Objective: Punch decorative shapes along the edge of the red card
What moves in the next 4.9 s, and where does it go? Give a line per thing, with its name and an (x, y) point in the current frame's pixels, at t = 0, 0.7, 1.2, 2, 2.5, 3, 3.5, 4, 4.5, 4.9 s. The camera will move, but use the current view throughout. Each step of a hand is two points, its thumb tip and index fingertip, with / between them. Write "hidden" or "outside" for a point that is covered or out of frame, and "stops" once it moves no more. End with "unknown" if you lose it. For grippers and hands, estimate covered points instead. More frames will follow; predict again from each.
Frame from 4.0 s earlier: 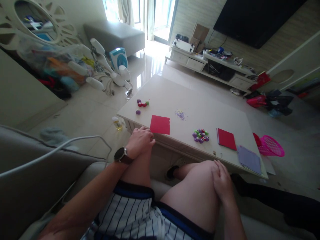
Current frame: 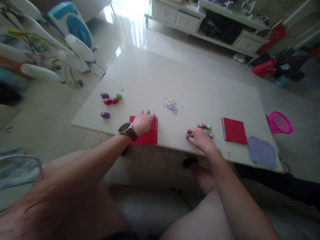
red card: (146, 132) (152, 142) (152, 142) (153, 141) (154, 141) stops
purple craft punch: (190, 135) (174, 136) (174, 136) (174, 135) (174, 135) (174, 136) (173, 136) stops
left hand: (150, 126)/(153, 120) (159, 138)/(159, 127) (159, 136)/(161, 126) (159, 137)/(162, 129) (158, 131)/(163, 132) (159, 131)/(165, 130) (160, 129)/(166, 125) (164, 132)/(163, 129) (165, 133)/(164, 129) (173, 132)/(164, 130)
right hand: (190, 136)/(187, 136) (174, 137)/(171, 137) (175, 137)/(171, 137) (173, 137)/(172, 137) (174, 137)/(172, 138) (174, 138)/(171, 138) (173, 138)/(170, 138) (174, 138)/(170, 138) (172, 139)/(168, 137) (170, 136)/(172, 133)

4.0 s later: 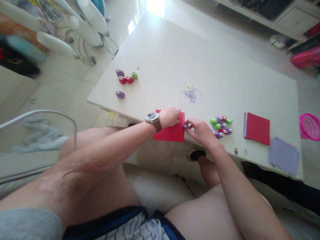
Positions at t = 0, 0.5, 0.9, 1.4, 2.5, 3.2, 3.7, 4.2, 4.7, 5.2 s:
purple craft punch: (186, 126) (185, 126) (185, 126) (185, 126) (196, 124) (196, 127) stops
left hand: (178, 120)/(177, 117) (178, 121)/(178, 117) (188, 121)/(178, 118) (189, 124)/(179, 116) (177, 125)/(177, 116) (176, 124)/(177, 116) (177, 125)/(177, 116) (178, 118)/(178, 115) (187, 111)/(191, 107) (189, 111)/(192, 109)
right hand: (187, 128)/(183, 127) (186, 128)/(182, 126) (184, 125)/(186, 123) (183, 127)/(186, 124) (196, 125)/(193, 124) (194, 129)/(188, 126) (191, 123)/(191, 113) (195, 128)/(192, 124) (192, 128)/(190, 124) (192, 129)/(191, 128)

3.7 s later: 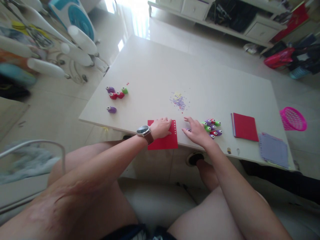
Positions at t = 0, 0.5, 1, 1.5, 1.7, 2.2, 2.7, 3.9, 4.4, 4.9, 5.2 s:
purple craft punch: (189, 131) (188, 131) (187, 131) (188, 132) (188, 132) (188, 130) (179, 122) hidden (118, 100) stops
left hand: (170, 132)/(170, 123) (171, 126)/(171, 123) (179, 118)/(182, 113) (180, 118)/(183, 116) (180, 116)/(184, 112) (182, 123)/(186, 118) (177, 125)/(182, 123) (136, 105)/(131, 100) (135, 111)/(126, 109) (150, 114)/(150, 112) (164, 125)/(167, 119)
right hand: (183, 128)/(182, 119) (188, 133)/(184, 130) (185, 134)/(183, 130) (185, 135)/(184, 134) (185, 134)/(184, 134) (189, 132)/(184, 130) (179, 126)/(180, 122) (181, 131)/(175, 131) (178, 136)/(170, 134) (183, 129)/(179, 127) (200, 125)/(198, 124)

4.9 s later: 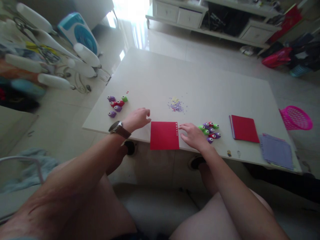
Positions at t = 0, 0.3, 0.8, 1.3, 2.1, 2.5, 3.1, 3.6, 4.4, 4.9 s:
green craft punch: (202, 128) (201, 127) (191, 130) (186, 133) (184, 133) (183, 133) (183, 134) (183, 134) (181, 137) (180, 138)
left hand: (150, 120)/(149, 118) (163, 130)/(166, 124) (161, 134)/(163, 123) (161, 135)/(163, 126) (162, 127)/(165, 126) (162, 127)/(166, 125) (162, 127)/(166, 124) (162, 126)/(166, 124) (170, 138)/(169, 134) (171, 138)/(170, 134)
right hand: (182, 133)/(178, 131) (199, 128)/(197, 127) (191, 133)/(186, 130) (188, 134)/(183, 132) (186, 135)/(182, 134) (185, 136)/(182, 134) (185, 136)/(181, 135) (185, 136)/(181, 136) (184, 139)/(180, 138) (182, 139)/(178, 139)

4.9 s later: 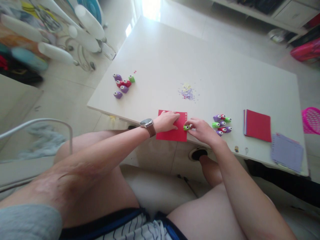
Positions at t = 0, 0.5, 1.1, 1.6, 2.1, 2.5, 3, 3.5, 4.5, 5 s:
red card: (172, 126) (172, 127) (172, 126) (172, 126) (172, 127) (172, 126) (173, 126) (178, 123) stops
green craft punch: (187, 127) (187, 127) (186, 127) (186, 128) (186, 128) (186, 128) (191, 125) (195, 125) (195, 126) (193, 119)
left hand: (177, 127)/(176, 123) (177, 127)/(176, 123) (179, 125)/(177, 123) (186, 125)/(176, 122) (188, 124)/(177, 119) (186, 124)/(177, 119) (179, 125)/(177, 121) (178, 126)/(177, 121) (178, 126)/(177, 120) (188, 124)/(193, 117)
right hand: (189, 130)/(184, 129) (187, 131)/(184, 129) (185, 128)/(187, 128) (184, 127)/(188, 127) (184, 128)/(187, 126) (184, 128)/(186, 128) (190, 128)/(187, 124) (195, 128)/(189, 123) (196, 128)/(191, 124) (191, 122)/(192, 119)

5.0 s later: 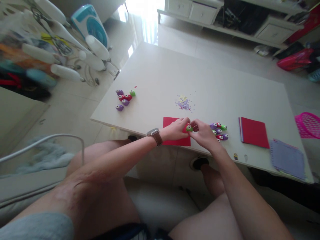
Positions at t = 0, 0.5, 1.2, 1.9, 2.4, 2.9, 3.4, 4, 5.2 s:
red card: (177, 132) (177, 132) (177, 132) (177, 132) (177, 132) (178, 131) (172, 128) (170, 130) (173, 130)
green craft punch: (190, 128) (176, 122) hidden hidden (125, 104) stops
purple craft punch: (214, 126) (214, 126) (214, 126) (214, 126) (214, 126) (211, 125) (207, 127) (197, 129) (191, 130)
left hand: (186, 133)/(190, 126) (174, 124)/(177, 123) (150, 113)/(156, 112) unknown
right hand: (189, 131)/(189, 128) (185, 127)/(187, 129) (183, 134)/(182, 134) (183, 135)/(181, 136) (182, 137)/(180, 138) (205, 128)/(204, 126) (205, 130)/(202, 127) (198, 131)/(196, 129) (193, 132)/(191, 131)

